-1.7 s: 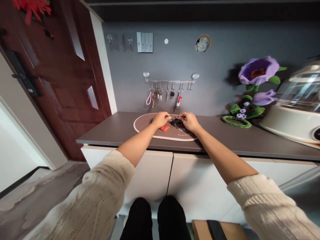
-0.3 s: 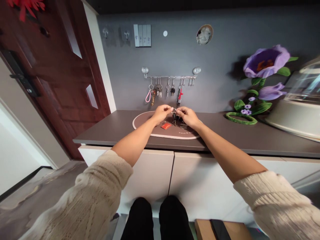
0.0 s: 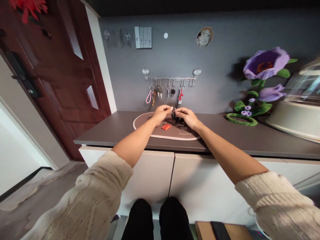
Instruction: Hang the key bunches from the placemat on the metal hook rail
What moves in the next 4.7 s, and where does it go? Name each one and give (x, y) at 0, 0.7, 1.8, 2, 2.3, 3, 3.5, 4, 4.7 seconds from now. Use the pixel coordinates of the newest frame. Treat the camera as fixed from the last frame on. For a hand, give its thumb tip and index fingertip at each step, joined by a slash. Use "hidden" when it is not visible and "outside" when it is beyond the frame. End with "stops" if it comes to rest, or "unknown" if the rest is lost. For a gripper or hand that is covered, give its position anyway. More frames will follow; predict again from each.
key ring with long black-headed key: (174, 115) (175, 115) (187, 99) (189, 94) (190, 89) (186, 90) (185, 95) stops
right hand: (176, 112)/(175, 113) (177, 110)/(177, 112) (190, 95)/(189, 98) (191, 88)/(192, 91) (191, 85)/(192, 86) (188, 89)/(188, 88) (187, 92)/(187, 91) (189, 94)/(188, 93) (183, 106)/(183, 106)

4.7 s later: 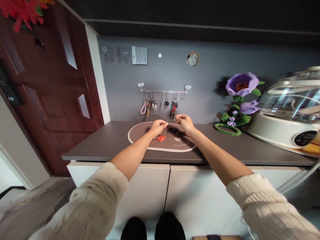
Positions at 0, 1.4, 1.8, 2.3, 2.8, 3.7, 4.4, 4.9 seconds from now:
keys with brown leather strap: (177, 131) (170, 129) (169, 126) (168, 126) (169, 125) (180, 119) (183, 110) (182, 108)
right hand: (176, 118)/(176, 117) (172, 122)/(172, 122) (174, 121)/(173, 121) (171, 122)/(171, 122) (172, 122)/(173, 123) (182, 112)/(182, 114) (184, 99)/(186, 102) (184, 100)/(185, 100)

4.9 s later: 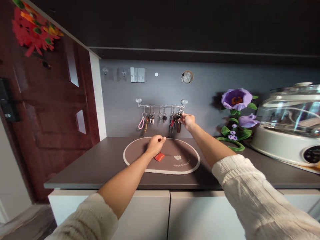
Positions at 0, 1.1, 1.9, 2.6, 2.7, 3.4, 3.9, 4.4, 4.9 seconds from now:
key with red square tag: (159, 157) (159, 157) (159, 157) (159, 155) (161, 152) (164, 150) (165, 149) (173, 142) (180, 131)
left hand: (165, 137)/(163, 144) (165, 137)/(163, 142) (160, 147)/(158, 148) (162, 149)/(159, 150) (162, 146)/(159, 147) (164, 142)/(161, 145) (162, 140)/(159, 144) (163, 141)/(161, 146) (163, 142)/(161, 148)
right hand: (181, 115)/(182, 115) (179, 120)/(179, 120) (168, 146)/(168, 145) (166, 147)/(166, 147) (165, 146)/(165, 147) (161, 146)/(163, 147) (165, 144)/(166, 145) (173, 137)/(174, 138) (182, 126)/(182, 129)

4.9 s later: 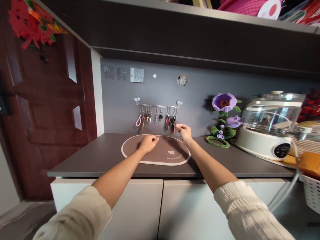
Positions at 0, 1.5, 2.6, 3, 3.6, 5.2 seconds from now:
keys with pink loop strap: (139, 120) (139, 120) (139, 120) (139, 120) (139, 120) (149, 107)
keys with brown and gold charm: (143, 121) (143, 121) (143, 121) (143, 121) (143, 121) (152, 108)
bunch of silver keys: (149, 117) (149, 117) (149, 117) (149, 117) (149, 117) (155, 111)
key ring with long black-headed key: (170, 120) (170, 120) (170, 120) (170, 120) (170, 120) (171, 110)
keys with brown leather strap: (174, 123) (174, 123) (174, 123) (174, 123) (174, 123) (174, 110)
key with red square tag: (174, 129) (180, 119) (177, 118) (177, 118) (177, 118) (175, 109)
left hand: (159, 138)/(157, 144) (158, 138)/(156, 144) (156, 139)/(146, 120) (154, 148)/(145, 126) (148, 128)/(136, 118) (155, 112)/(152, 104)
right hand: (176, 124)/(176, 127) (177, 113)/(179, 114) (165, 139)/(172, 123) (167, 147)/(171, 129) (171, 129)/(181, 120) (169, 113)/(171, 106)

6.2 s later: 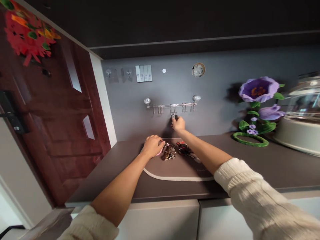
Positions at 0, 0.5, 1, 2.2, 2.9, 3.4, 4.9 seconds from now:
keys with brown and gold charm: (166, 149) (166, 149) (166, 149) (166, 149) (166, 149) (165, 151) (161, 143)
left hand: (164, 142)/(163, 142) (164, 141)/(164, 143) (161, 139)/(162, 135) (153, 136)/(152, 153) (170, 143)/(167, 145) (167, 147)/(166, 150) (163, 137)/(165, 137)

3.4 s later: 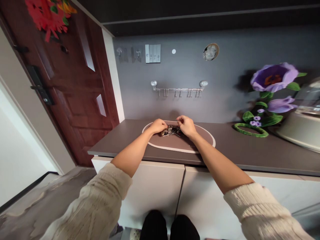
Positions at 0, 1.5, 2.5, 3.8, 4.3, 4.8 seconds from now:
keys with brown and gold charm: (166, 131) (163, 122) (168, 125) (160, 107) (157, 103) (157, 105)
left hand: (168, 127)/(167, 130) (165, 117)/(166, 117) (172, 119)/(172, 118) (150, 110)/(154, 112) stops
right hand: (179, 122)/(176, 120) (171, 120)/(170, 122) (175, 117)/(174, 117) (163, 96)/(164, 98) (161, 93)/(162, 95) (160, 96)/(161, 99)

